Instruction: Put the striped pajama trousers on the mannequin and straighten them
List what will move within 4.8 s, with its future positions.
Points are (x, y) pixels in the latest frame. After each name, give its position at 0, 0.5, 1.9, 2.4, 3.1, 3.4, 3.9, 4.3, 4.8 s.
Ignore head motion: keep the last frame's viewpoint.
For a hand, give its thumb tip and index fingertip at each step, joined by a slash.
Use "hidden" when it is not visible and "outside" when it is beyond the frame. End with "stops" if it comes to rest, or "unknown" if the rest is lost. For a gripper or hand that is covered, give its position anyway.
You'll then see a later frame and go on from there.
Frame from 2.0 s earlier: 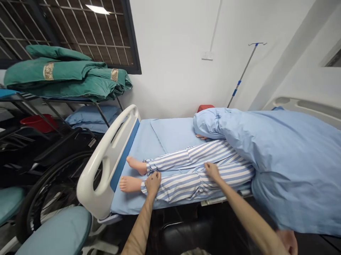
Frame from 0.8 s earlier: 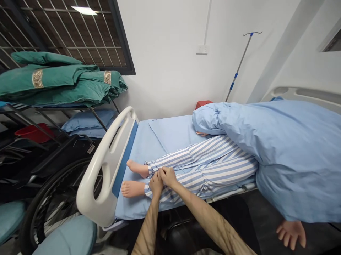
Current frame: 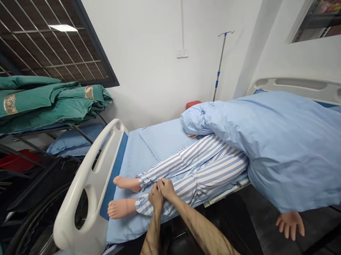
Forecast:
blue and white striped pajama trousers: (194, 174) (195, 174) (195, 172) (194, 170) (194, 168) stops
right hand: (159, 180)/(160, 188) (166, 178)/(169, 185) (180, 170)/(182, 177) (184, 171)/(187, 177) (186, 166)/(189, 172) (191, 159)/(194, 167) (195, 163)/(197, 171) (198, 159)/(202, 166) (202, 166)/(203, 173)

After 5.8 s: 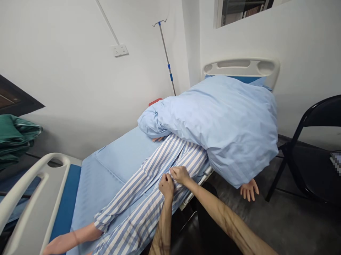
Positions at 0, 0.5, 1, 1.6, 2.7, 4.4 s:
left hand: (167, 174)/(169, 180) (171, 167)/(173, 173) (172, 172)/(174, 178) (177, 155)/(179, 162) (181, 155)/(183, 161) (103, 229)/(102, 238)
right hand: (171, 166)/(174, 173) (173, 166)/(174, 174) (177, 154)/(179, 163) (180, 157)/(180, 164) (183, 150)/(184, 158) (187, 147)/(188, 152)

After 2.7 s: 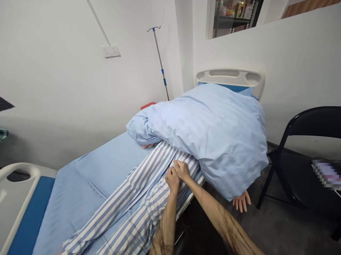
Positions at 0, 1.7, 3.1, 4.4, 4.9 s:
blue and white striped pajama trousers: (145, 191) (142, 205) (141, 207) stops
left hand: (172, 165)/(174, 172) outside outside outside outside
right hand: (175, 161)/(175, 169) (179, 157)/(180, 162) outside outside outside

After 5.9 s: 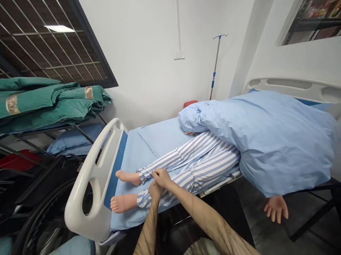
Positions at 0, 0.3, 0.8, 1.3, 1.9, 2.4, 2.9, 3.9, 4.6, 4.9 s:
left hand: (158, 183)/(159, 183) (157, 178)/(160, 181) (160, 174)/(163, 178) (162, 173)/(164, 179) (164, 175)/(165, 182) (171, 166)/(170, 173) (165, 175)/(164, 183) unknown
right hand: (154, 173)/(158, 179) (159, 177)/(162, 183) (162, 169)/(162, 177) (164, 172)/(164, 179) (172, 162)/(175, 169) (172, 168)/(172, 176) (171, 167)/(174, 175) (173, 165)/(174, 173) (180, 164)/(183, 171) (181, 163)/(184, 170)

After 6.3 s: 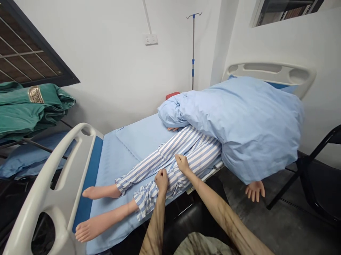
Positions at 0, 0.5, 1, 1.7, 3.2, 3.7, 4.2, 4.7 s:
left hand: (164, 170)/(163, 177) (169, 165)/(169, 172) (172, 169)/(172, 175) (180, 159)/(184, 166) (184, 156)/(188, 161) (187, 151)/(191, 157) (188, 151)/(191, 159) (195, 149)/(197, 155)
right hand: (174, 157)/(178, 164) (173, 163)/(176, 171) (182, 155)/(185, 162) (184, 153)/(188, 160) (187, 153)/(189, 160) (191, 148)/(193, 155) (196, 144)/(197, 151) (198, 142)/(199, 149)

